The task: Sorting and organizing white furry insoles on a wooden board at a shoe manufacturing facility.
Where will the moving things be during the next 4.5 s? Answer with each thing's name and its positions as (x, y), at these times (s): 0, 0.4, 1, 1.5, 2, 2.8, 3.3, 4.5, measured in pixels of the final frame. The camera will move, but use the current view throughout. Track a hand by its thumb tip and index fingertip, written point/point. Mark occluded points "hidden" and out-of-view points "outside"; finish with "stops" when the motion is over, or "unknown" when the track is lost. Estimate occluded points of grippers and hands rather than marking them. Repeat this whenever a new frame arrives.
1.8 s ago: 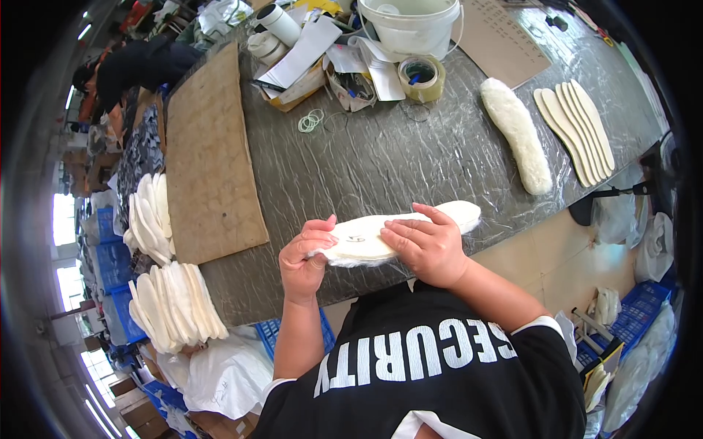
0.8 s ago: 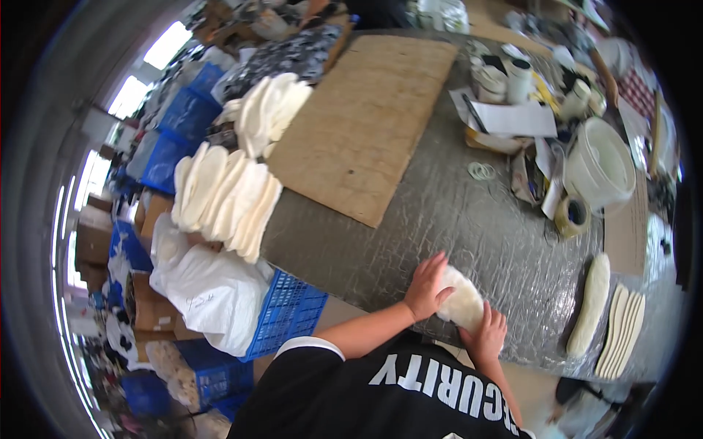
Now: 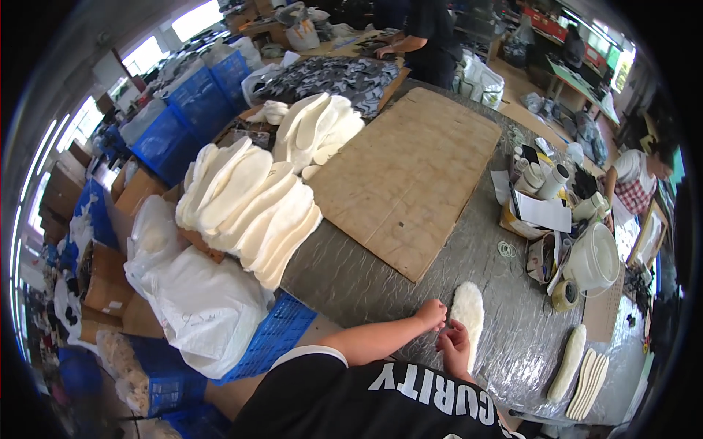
white furry insole with felt backing: (466, 324) (462, 321) (227, 180) hidden hidden hidden hidden hidden
large wooden board: (409, 176) (409, 176) (402, 173) (415, 166) (534, 156) hidden hidden hidden
left hand: (448, 310)/(446, 317) (460, 323)/(459, 317) (215, 207)/(212, 197) (326, 212)/(340, 220) (392, 228)/(407, 230) outside unknown
right hand: (443, 338)/(451, 323) (462, 338)/(471, 333) (427, 256)/(426, 258) (440, 211)/(445, 212) (509, 344)/(519, 333) outside unknown

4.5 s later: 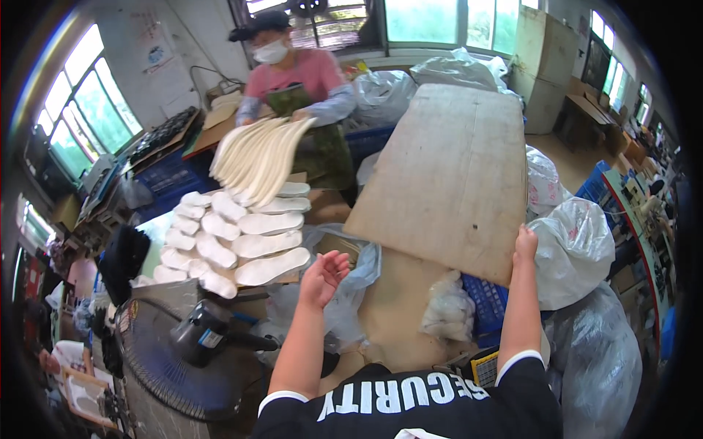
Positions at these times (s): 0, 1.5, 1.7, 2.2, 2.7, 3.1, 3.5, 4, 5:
large wooden board: (450, 176) hidden hidden (327, 80) (327, 80) (327, 80) (327, 80) (327, 80) hidden
cardboard sheet covered with white insoles: (242, 236) (242, 236) (242, 236) (232, 220) (247, 207) (251, 226) (251, 228) (242, 219) (299, 177)
white fur insole layer: hidden (278, 183) (278, 183) (281, 176) (301, 168) (313, 188) (314, 187) (295, 180) (375, 134)
white fur insole layer: hidden (206, 253) (206, 253) (203, 247) (211, 237) (217, 280) (222, 264) (209, 242) (267, 205)
left hand: (322, 259)/(341, 260) (317, 346)/(324, 343) (275, 344)/(283, 341) (275, 305)/(282, 300) (270, 302)/(278, 296) (229, 323)/(231, 323) (245, 308)/(251, 306) (262, 308)/(273, 305) (307, 292)/(332, 297)
right hand: (521, 226)/(513, 228) (355, 163)/(355, 167) (311, 179)/(312, 182) (295, 177)/(301, 184) (318, 171)/(322, 177) (318, 178)/(321, 183) (319, 177)/(320, 183) (322, 181)/(321, 186) (331, 160)/(327, 166)

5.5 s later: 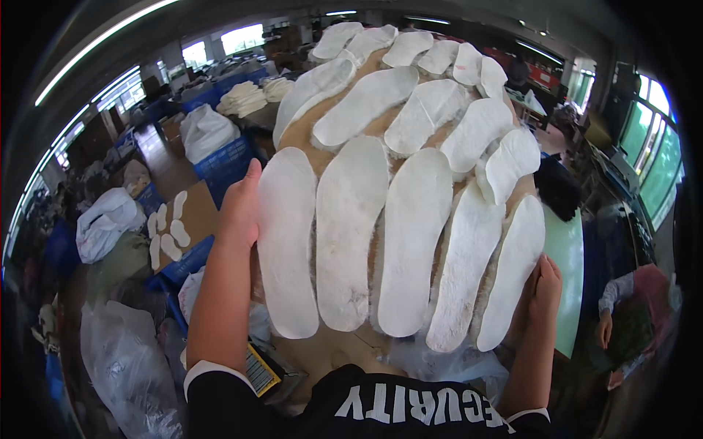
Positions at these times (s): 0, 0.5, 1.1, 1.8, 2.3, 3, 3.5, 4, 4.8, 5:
cardboard sheet covered with white insoles: (406, 154) (251, 161) (245, 156) (272, 120) (281, 112) (288, 114) stops
small stack of furry insoles: (347, 134) (347, 134) (347, 134) (347, 134) (347, 134) (347, 134) (347, 134) (347, 134) (352, 146) (352, 151)
white fur insole layer: (512, 271) (322, 187) (301, 164) (304, 130) (301, 123) (295, 121) (298, 119) (295, 121) stops
white fur insole layer: (311, 97) (188, 117) (210, 120) (242, 90) (259, 80) (267, 87) (270, 98) stops
left hand: (253, 160)/(272, 179) (136, 208)/(152, 214) (171, 205)/(181, 211) (213, 138)/(217, 144) (231, 114)/(234, 122) (246, 115)/(248, 123) (253, 122)/(256, 128) (256, 117)/(256, 118) (238, 111)/(238, 113) (271, 108)/(269, 110)
right hand: (541, 258)/(533, 252) (348, 181)/(342, 184) (315, 165)/(314, 172) (323, 138)/(320, 142) (318, 127)/(316, 131) (314, 132)/(314, 135) (319, 134)/(319, 134) (310, 135)/(315, 138) (340, 155)/(357, 159) (342, 160)/(359, 166)

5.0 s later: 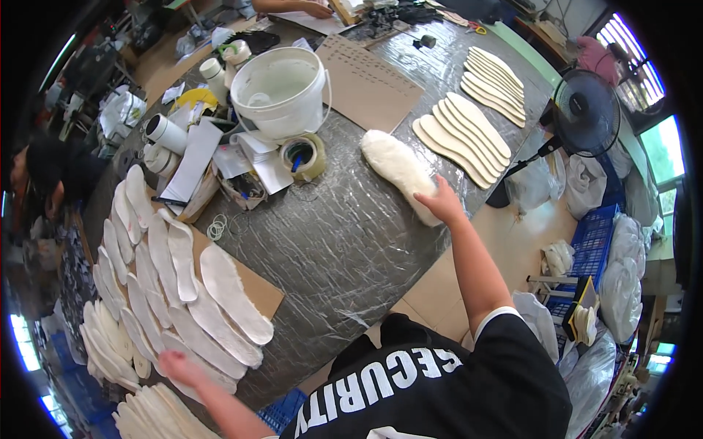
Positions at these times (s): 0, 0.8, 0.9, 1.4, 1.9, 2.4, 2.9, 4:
small stack of furry insoles: (402, 173) (367, 240) (345, 250) (137, 423) (145, 412) hidden hidden hidden
small fanned stack of felt insoles: (464, 138) (464, 138) (464, 138) (464, 138) (464, 138) (464, 138) (437, 143) (405, 165)
large fanned stack of felt insoles: (495, 86) (495, 86) (495, 86) (495, 86) (495, 86) (495, 86) (495, 86) (471, 89)
left hand: (165, 352)/(170, 355) (389, 291)/(361, 278) (372, 303)/(339, 284) (180, 433)/outside (170, 418)/(152, 425) (163, 423)/(154, 430) (359, 247)/(349, 235) (478, 124)/(470, 129)
right hand: (416, 199)/(439, 176) (379, 260)/(365, 237) (348, 266)/(334, 252) (254, 403)/(224, 382) (285, 336)/(276, 325) (443, 173)/(446, 172) (465, 167)/(471, 155) (492, 85)/(497, 83)

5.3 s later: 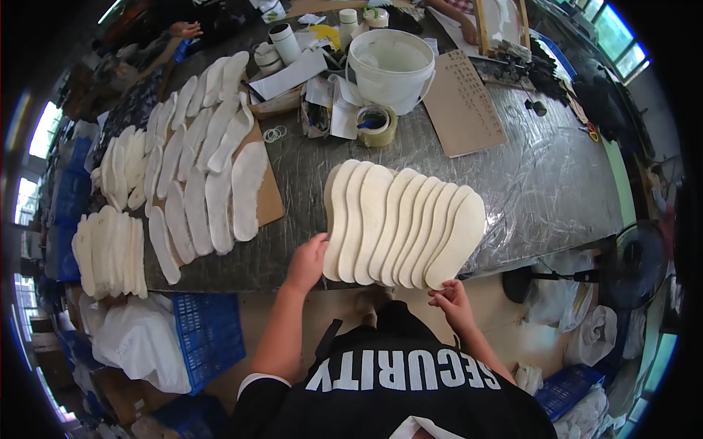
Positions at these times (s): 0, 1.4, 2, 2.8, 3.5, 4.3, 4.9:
large fanned stack of felt insoles: (402, 228) (369, 215) stops
felt insole marked 6T: (459, 238) (432, 219) (372, 271) (342, 281) (307, 260) (263, 273) (257, 262)
plain cream felt insole: hidden (414, 239) (414, 239) (414, 239) (399, 238) (418, 210) (418, 210)
white fur insole layer: (247, 189) (247, 189) (260, 193) (290, 267) stops
left hand: (324, 247)/(321, 237) (388, 254)/(394, 237) (252, 233)/(241, 227) (226, 280)/(235, 276) (284, 298)/(276, 259) (234, 314)/(229, 280) (244, 295)/(228, 250)
right hand: (435, 296)/(442, 286) (468, 261)/(456, 258) (398, 271)/(384, 259) (357, 291)/(358, 268) (353, 259)/(362, 247) (295, 266)/(295, 261) (290, 286)/(303, 266)

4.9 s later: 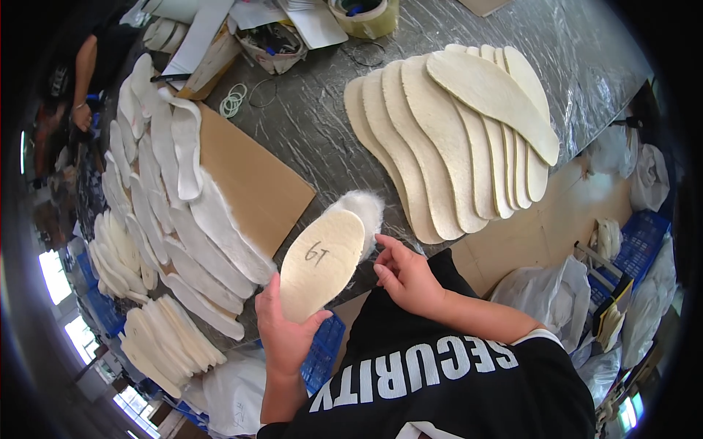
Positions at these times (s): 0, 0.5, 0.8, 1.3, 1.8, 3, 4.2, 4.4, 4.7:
felt insole marked 6T: (319, 267) (329, 255) (315, 262) (327, 276) (325, 272) (331, 272) (344, 270) (349, 263) (340, 245)
white fur insole layer: (354, 217) (354, 217) (341, 238) (330, 241) (332, 237) (337, 234) (319, 224) stops
left hand: (327, 316)/(274, 277) (336, 304)/(289, 265) (325, 311)/(277, 274) (327, 323)/(286, 280) (324, 317)/(286, 275) (331, 315)/(294, 276) (341, 309)/(311, 265) (342, 308)/(308, 260) (339, 293)/(300, 246)
right hand: (376, 272)/(377, 236) (380, 264)/(376, 224) (381, 249)/(371, 212) (391, 271)/(374, 232) (389, 271)/(369, 232) (387, 274)/(373, 232) (411, 280)/(408, 233) (403, 274)/(409, 226) (389, 283)/(390, 237)

